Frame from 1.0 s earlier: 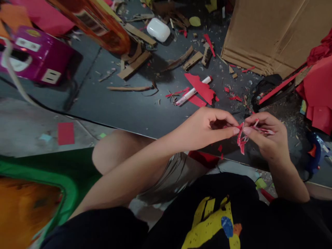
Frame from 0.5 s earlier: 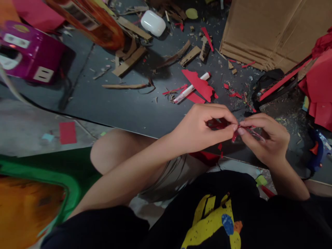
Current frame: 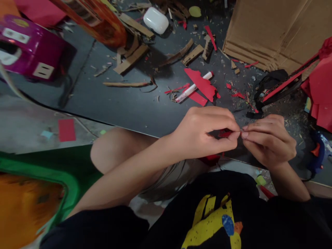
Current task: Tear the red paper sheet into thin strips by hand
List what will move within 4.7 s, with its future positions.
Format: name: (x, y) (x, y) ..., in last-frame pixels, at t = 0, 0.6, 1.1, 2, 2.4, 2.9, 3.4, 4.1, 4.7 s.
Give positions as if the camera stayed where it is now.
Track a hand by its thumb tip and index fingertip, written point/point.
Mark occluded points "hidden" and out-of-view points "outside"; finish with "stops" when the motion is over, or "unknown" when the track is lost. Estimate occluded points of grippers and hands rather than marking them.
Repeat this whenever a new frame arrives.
thin ragged red paper strip: (241, 131) (241, 134) (244, 130) (247, 129) (244, 128) (243, 125) (242, 124) (240, 128) (236, 132)
left hand: (238, 130)/(239, 141) (239, 134)/(239, 145) (239, 134)/(238, 141) (243, 127)/(244, 134) (244, 126)/(246, 129) (241, 124)/(241, 130) (241, 121)/(241, 127) (240, 118)/(241, 125) (239, 114)/(239, 120)
right hand: (241, 134)/(240, 138) (243, 140)/(239, 144) (248, 141)/(238, 147) (242, 134)/(247, 136) (240, 128)/(243, 129) (240, 128)/(241, 131) (240, 130)/(243, 134) (240, 134)/(243, 138) (236, 138)/(240, 142)

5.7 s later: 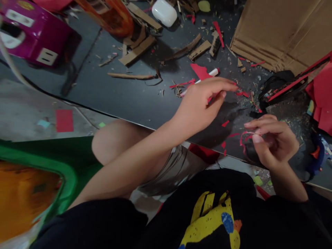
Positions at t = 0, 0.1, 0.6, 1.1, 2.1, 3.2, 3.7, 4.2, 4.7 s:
thin ragged red paper strip: (243, 138) (246, 135) (252, 130) (245, 130) (242, 125) (245, 119) (245, 121) (247, 111) (239, 111)
left hand: (228, 93)/(239, 92) (236, 98)/(246, 98) (253, 142)/(257, 128) (252, 123)/(254, 135) (247, 115)/(248, 124) (239, 111)/(240, 120) (237, 123)/(243, 130) (243, 124)/(245, 124) (235, 117)/(238, 125)
right hand: (252, 135)/(254, 136) (254, 132)/(256, 132) (258, 120)/(262, 118) (264, 117)/(270, 110) (267, 119)/(267, 115) (239, 138)/(244, 110) (247, 128)/(247, 129) (245, 128)/(245, 127) (242, 120)/(236, 122)

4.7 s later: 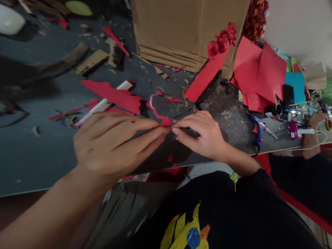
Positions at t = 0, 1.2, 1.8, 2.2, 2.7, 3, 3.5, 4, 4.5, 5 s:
thin ragged red paper strip: (164, 120) (173, 124) (179, 121) (179, 122) (171, 128) (180, 124) (176, 123) (172, 130) stops
left hand: (163, 128)/(168, 135) (167, 131)/(168, 133) (156, 131)/(162, 136) (152, 121)/(163, 122) (164, 123)/(164, 128) (74, 70)/(96, 86) (128, 106)/(136, 106) (167, 132)/(168, 134) (169, 134)/(170, 138) (168, 133)/(170, 137)
right hand: (170, 128)/(170, 131) (174, 125)/(176, 129) (179, 121)/(182, 123) (180, 124)/(180, 125) (177, 129)/(178, 132) (183, 123)/(184, 126) (179, 124)/(180, 124) (174, 134)/(173, 131) (176, 131)/(176, 135) (175, 130)/(175, 135)

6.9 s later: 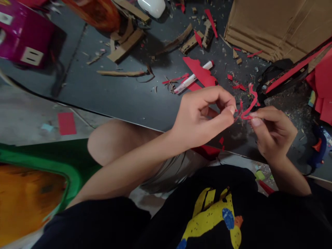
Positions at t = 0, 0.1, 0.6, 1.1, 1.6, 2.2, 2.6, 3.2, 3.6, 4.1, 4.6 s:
thin ragged red paper strip: (248, 111) (246, 113) (246, 113) (242, 112) (243, 115) (249, 113) (246, 114) (241, 117) (239, 124) (244, 129) (252, 125)
left hand: (232, 107)/(232, 117) (229, 101)/(228, 118) (244, 120)/(246, 126) (241, 117)/(240, 122) (240, 116)/(241, 125) (247, 121)/(245, 120) (244, 118)/(246, 121) (239, 121)/(237, 128) (237, 124)/(237, 132) (242, 130)/(243, 135) (240, 117)/(239, 123)
right hand: (249, 119)/(245, 118) (250, 119)/(246, 118) (243, 120)/(242, 122) (241, 117)/(239, 122) (243, 121)/(240, 124) (251, 117)/(248, 119) (246, 117)/(246, 116) (242, 121)/(240, 119) (240, 124)/(238, 124) (246, 129)/(243, 133) (248, 134)/(245, 147)

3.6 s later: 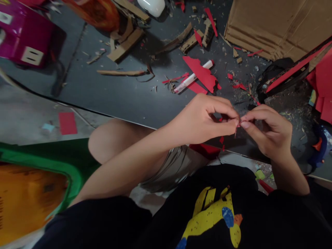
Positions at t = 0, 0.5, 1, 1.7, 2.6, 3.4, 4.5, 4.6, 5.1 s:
thin ragged red paper strip: (239, 123) (244, 128) (252, 125) (254, 116) (252, 116) (247, 118) (239, 129) (238, 130) (243, 126)
left hand: (238, 123)/(238, 131) (243, 129)/(244, 135) (240, 116)/(239, 123) (248, 124)/(245, 128) (246, 119)/(246, 115) (246, 118)/(249, 113) (237, 123)/(239, 130) (238, 125)/(238, 132) (240, 122)/(240, 127)
right hand: (240, 123)/(238, 123) (246, 129)/(243, 132) (248, 133)/(245, 146) (246, 126)/(255, 120) (247, 129)/(250, 123) (246, 116)/(246, 112) (239, 126)/(240, 124) (240, 128)/(239, 126) (246, 123)/(254, 114)

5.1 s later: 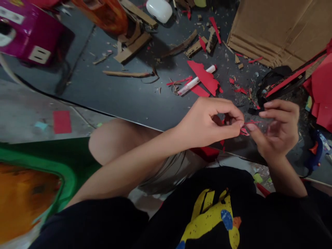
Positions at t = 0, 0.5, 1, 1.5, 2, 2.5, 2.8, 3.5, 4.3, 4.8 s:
thin ragged red paper strip: (244, 129) (246, 118) (244, 121) (245, 121) (244, 125) (242, 112) (242, 112) (245, 119) (251, 111) (244, 123)
left hand: (241, 125)/(241, 130) (241, 120)/(241, 124) (241, 121)/(243, 126) (236, 119)/(237, 126) (237, 117)/(236, 122) (242, 117)/(239, 120) (242, 117)/(243, 118) (240, 114)/(242, 116) (241, 116)/(243, 121) (240, 118)/(243, 122)
right hand: (246, 125)/(255, 117) (240, 126)/(239, 126) (242, 125)/(242, 128) (242, 123)/(242, 128) (243, 123)/(243, 127) (241, 123)/(238, 120) (239, 124)/(236, 121) (243, 122)/(240, 127) (243, 120)/(238, 125) (244, 120)/(240, 127)

